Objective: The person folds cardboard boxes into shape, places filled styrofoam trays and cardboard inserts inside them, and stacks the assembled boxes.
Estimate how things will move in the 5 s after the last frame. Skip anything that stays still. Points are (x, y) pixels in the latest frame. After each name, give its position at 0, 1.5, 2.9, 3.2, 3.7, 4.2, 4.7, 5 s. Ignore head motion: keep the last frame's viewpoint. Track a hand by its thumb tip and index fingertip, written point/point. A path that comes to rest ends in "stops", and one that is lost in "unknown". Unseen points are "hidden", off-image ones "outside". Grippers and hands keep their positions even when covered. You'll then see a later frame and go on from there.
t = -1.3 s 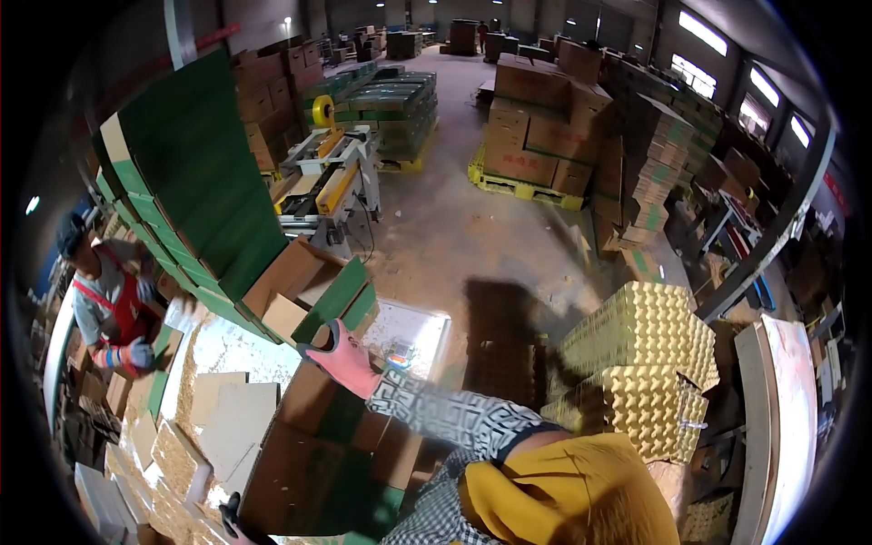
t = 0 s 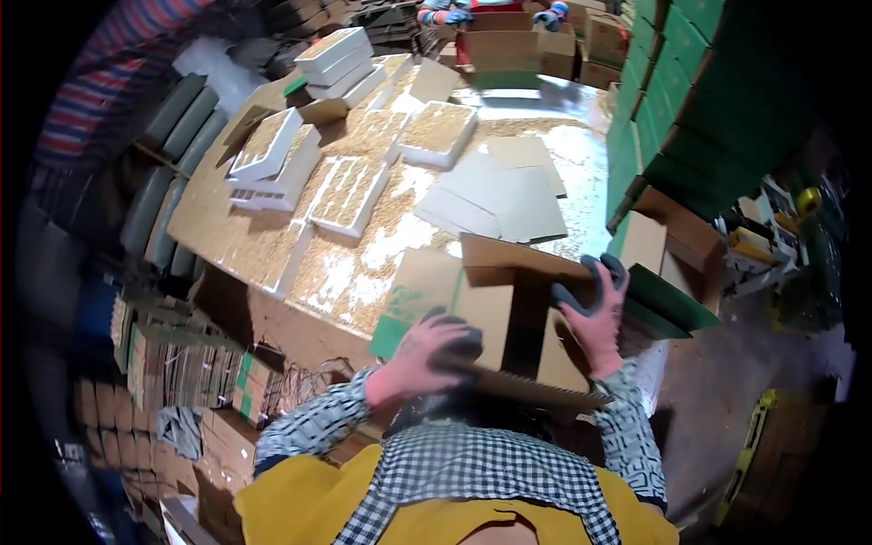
green and brown cardboard box: (525, 320) (518, 327) (498, 318) (510, 318) stops
filled white styrofoam tray: (347, 195) (364, 171) (509, 319) (514, 323) (514, 323) (514, 323) hidden hidden
grey cardboard insert sheet: (456, 204) (456, 204) (448, 182) (401, 196) (384, 175) (444, 215) (526, 306) (498, 318)
small colourful card: hidden hidden hidden (613, 353) (617, 382) (638, 374) hidden hidden
left hand: (459, 380)/(468, 337) (348, 189)/(344, 199) (444, 207)/(431, 193) (365, 210)/(361, 205) (331, 220)/(335, 212) (377, 269)/(383, 240) (452, 310)/(453, 255) (460, 328)/(464, 308)
right hand: (563, 308)/(592, 266) (560, 305)/(597, 277) (550, 335)/(582, 321) (609, 359)/(634, 352) (635, 388)/(637, 389) (648, 382)/(653, 385) (615, 318)/(635, 297) (510, 359)/(528, 328)

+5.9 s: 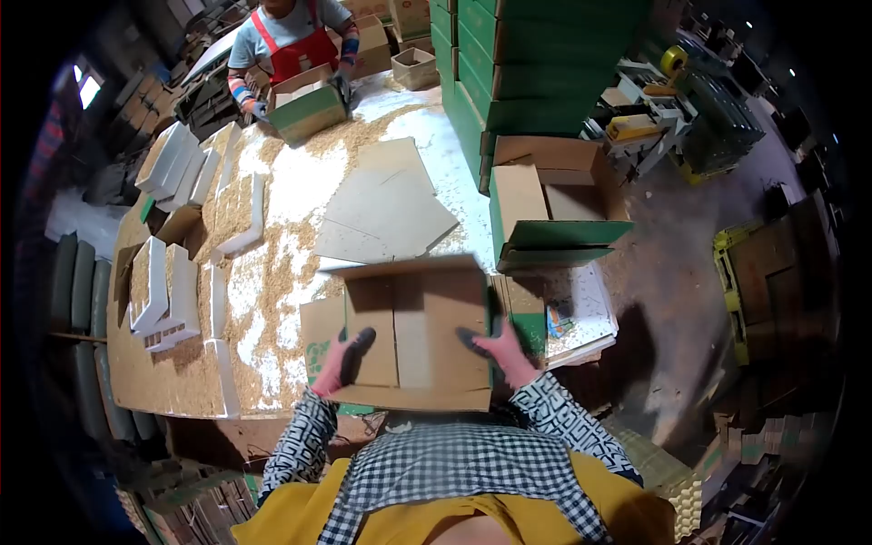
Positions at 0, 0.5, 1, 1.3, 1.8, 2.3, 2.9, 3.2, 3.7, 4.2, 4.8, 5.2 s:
green and brown cardboard box: (416, 334) (622, 173) (577, 171) stops
green and brown cardboard box: (322, 334) (322, 334) (416, 344) (391, 344) (417, 348) (371, 354) (342, 352) (306, 354) (289, 342) (266, 340) (262, 340) (292, 355)
grey cardboard insert sheet: (429, 331) (620, 166) (571, 179) (571, 179) (571, 179) (571, 179) hidden hidden hidden hidden hidden hidden
left hand: (369, 325)/(367, 320) (525, 271)/(516, 237) (343, 310)/(312, 315) (287, 321)/(284, 315) (312, 329)/(301, 321) (286, 365)/(279, 361) (269, 355)/(251, 353) (245, 368)/(232, 356) (215, 357)/(224, 350) (176, 336)/(189, 319) (188, 369)/(191, 346) (230, 378)/(222, 357)
right hand: (473, 328)/(499, 297) (672, 192)/(666, 183) (583, 276)/(585, 264) (491, 311)/(507, 291) (534, 287)/(538, 281) (456, 318)/(468, 306) (440, 330)/(455, 311) (396, 324)/(419, 309) (342, 296)/(367, 284) (294, 312)/(299, 291) (289, 286)/(283, 246) (330, 402)/(298, 382)

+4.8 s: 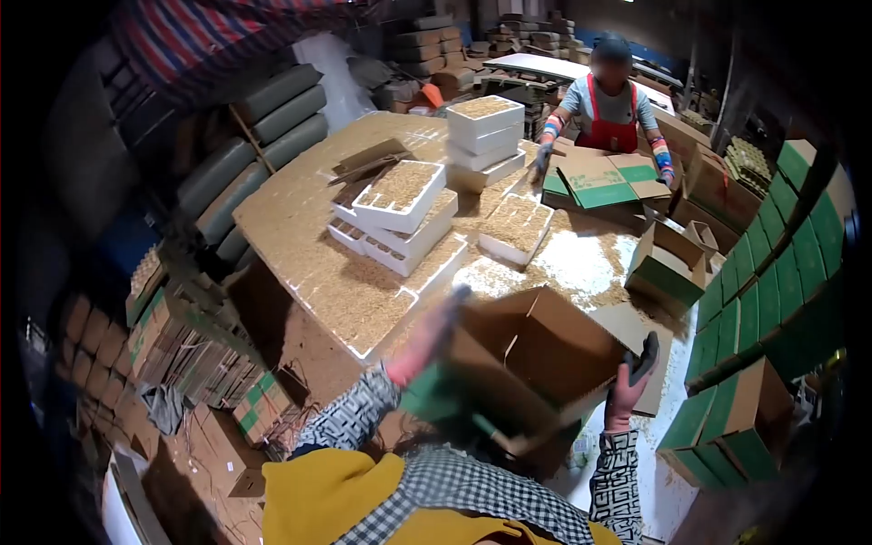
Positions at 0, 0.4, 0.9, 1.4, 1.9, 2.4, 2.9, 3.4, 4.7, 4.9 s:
green and brown cardboard box: (525, 368) (516, 394) (520, 402) (502, 382) (520, 391) (521, 402) (519, 389) (517, 390) (517, 390) (515, 382)
filled white styrofoam tray: (401, 192) (401, 192) (401, 192) (401, 204) (429, 219) (539, 373) (515, 390) (515, 390) hidden hidden
grey cardboard insert sheet: hidden hidden hidden hidden hidden (585, 326) (585, 326) (587, 310) (517, 370) (513, 388)
left hand: (455, 329)/(472, 314) (472, 369)/(462, 338) (471, 357)/(470, 331) (466, 347)/(466, 324) (473, 341)/(467, 320) (478, 328)/(478, 316) (565, 299)/(559, 291) (568, 324)/(564, 317) (457, 315)/(457, 267) (490, 372)/(474, 339)
right hand: (610, 364)/(635, 337) (544, 463)/(541, 431) (573, 333)/(574, 334) (439, 179)/(444, 179) (467, 217)/(467, 213) (583, 390)/(612, 367) (562, 410)/(584, 394) (586, 453)/(607, 444) (582, 390)/(594, 370) (554, 400)/(576, 384)

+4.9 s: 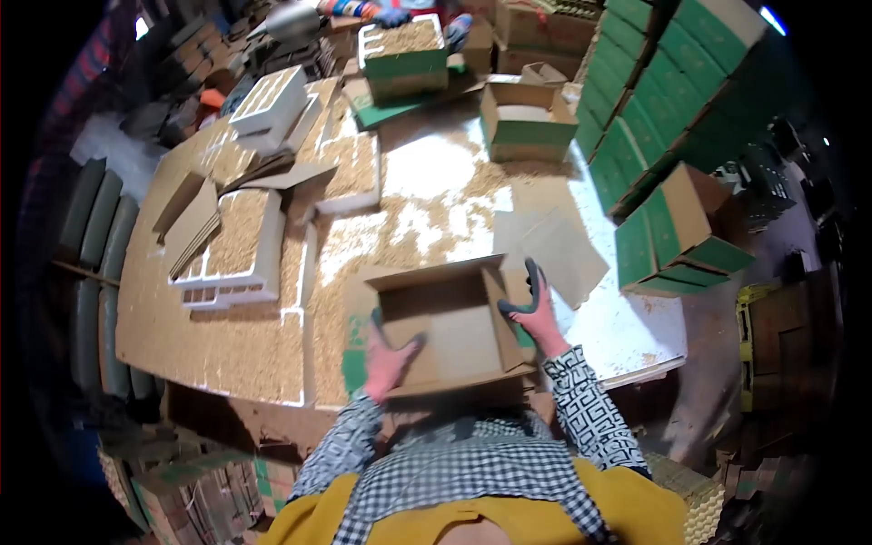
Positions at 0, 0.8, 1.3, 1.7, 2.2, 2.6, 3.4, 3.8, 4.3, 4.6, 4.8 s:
green and brown cardboard box: (447, 327) (735, 224) (711, 206) stops
green and brown cardboard box: (358, 334) (358, 334) (443, 336) (439, 315) (437, 320) (437, 328) (457, 325) (460, 339) (460, 345) (444, 346) (455, 352)
filled white styrofoam tray: (245, 238) (245, 238) (245, 238) (245, 238) (245, 238) (245, 238) (245, 238) (245, 238) (246, 240) (321, 273) (419, 292)
grey cardboard insert sheet: (450, 338) (739, 232) hidden hidden hidden hidden hidden hidden hidden hidden hidden
left hand: (417, 340)/(378, 318) (677, 288)/(684, 264) (400, 296)/(371, 291) (318, 297)/(323, 287) (316, 310)/(302, 274) (311, 348)/(303, 329) (359, 372)/(382, 346) (366, 326)/(349, 311) (257, 270)/(247, 275) (277, 341)/(287, 322) (359, 356)/(349, 330)
right hand: (497, 322)/(506, 290) (770, 256)/(764, 249) (667, 296)/(675, 277) (555, 273)/(561, 262) (572, 243)/(577, 226) (575, 272)/(582, 240) (544, 347)/(523, 329) (478, 295)/(482, 257) (470, 309)/(481, 265) (472, 286)/(476, 252) (492, 273)/(487, 246)

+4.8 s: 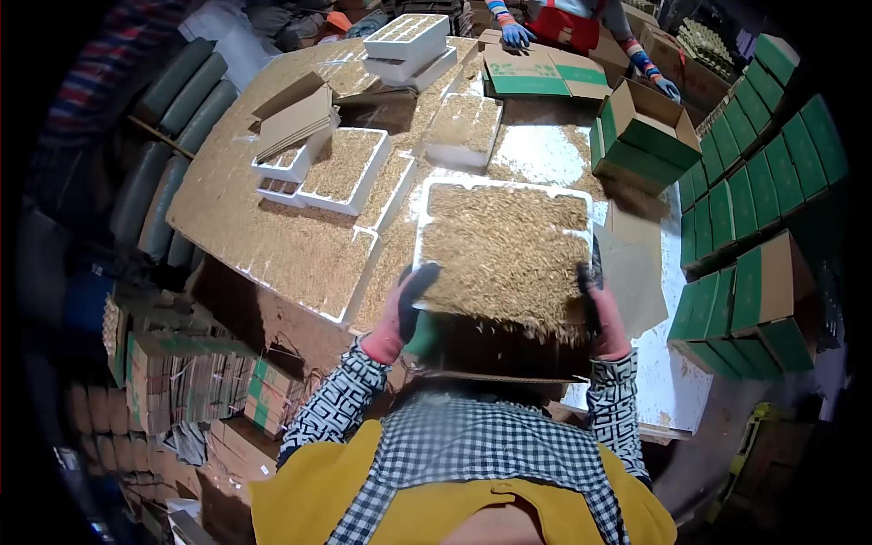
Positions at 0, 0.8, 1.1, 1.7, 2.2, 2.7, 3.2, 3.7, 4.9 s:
green and brown cardboard box: (504, 352) (504, 352) (504, 352) (504, 352) (504, 352) (504, 352) (504, 352) (504, 352) (813, 308)
filled white styrofoam tray: (504, 259) (503, 331) (503, 331) (503, 331) (503, 331) (503, 331) hidden hidden hidden
grey cardboard insert sheet: (634, 279) (634, 279) (634, 279) (640, 282) (567, 194) (391, 219) (508, 295) (506, 330) (824, 334)
small colourful card: hidden (599, 359) (599, 359) (599, 359) (598, 359) (642, 333) hidden hidden hidden
left hand: (427, 293)/(429, 265) (529, 220)/(530, 204) (648, 319)/(653, 303) (661, 300)/(681, 258) (528, 228)/(538, 210) (362, 281)/(357, 257) (495, 353)/(509, 345) (417, 303)/(401, 261) (755, 354)/(770, 328)
right hand: (587, 264)/(585, 241) (577, 343)/(595, 316) (647, 311)/(682, 297) (647, 306)/(662, 299) (600, 358)/(620, 346) (649, 346)/(653, 339) (619, 315)/(631, 291) (595, 323)/(593, 299) (834, 382)/(832, 375)

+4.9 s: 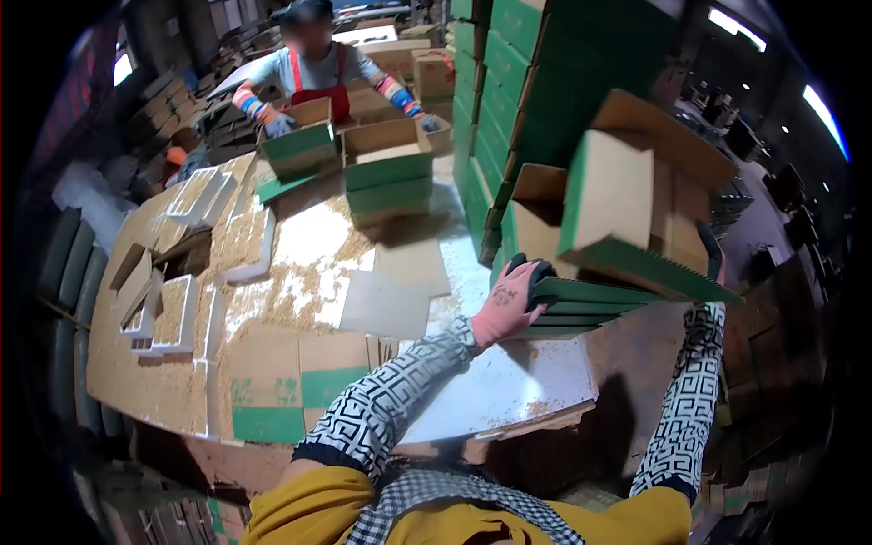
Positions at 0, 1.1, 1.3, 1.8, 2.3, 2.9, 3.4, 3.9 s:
green and brown cardboard box: (647, 198) (562, 218) stops
green and brown cardboard box: (300, 384) (339, 387) (330, 365) (306, 343) (299, 372) (283, 389) (319, 374) (295, 372)
left hand: (546, 306)/(546, 268) (233, 367)/(227, 364) (191, 349)/(199, 346) (178, 341)/(185, 332) (229, 437)/(231, 402) (177, 409)/(198, 392) (171, 396)/(163, 402) (176, 421)/(174, 423)
right hand: (731, 242)/(725, 237) (353, 371)/(390, 364) (371, 331)/(373, 321) (324, 319)/(338, 301) (270, 354)/(275, 311) (276, 395)/(266, 358) (295, 346)/(291, 310) (277, 348)/(266, 316)

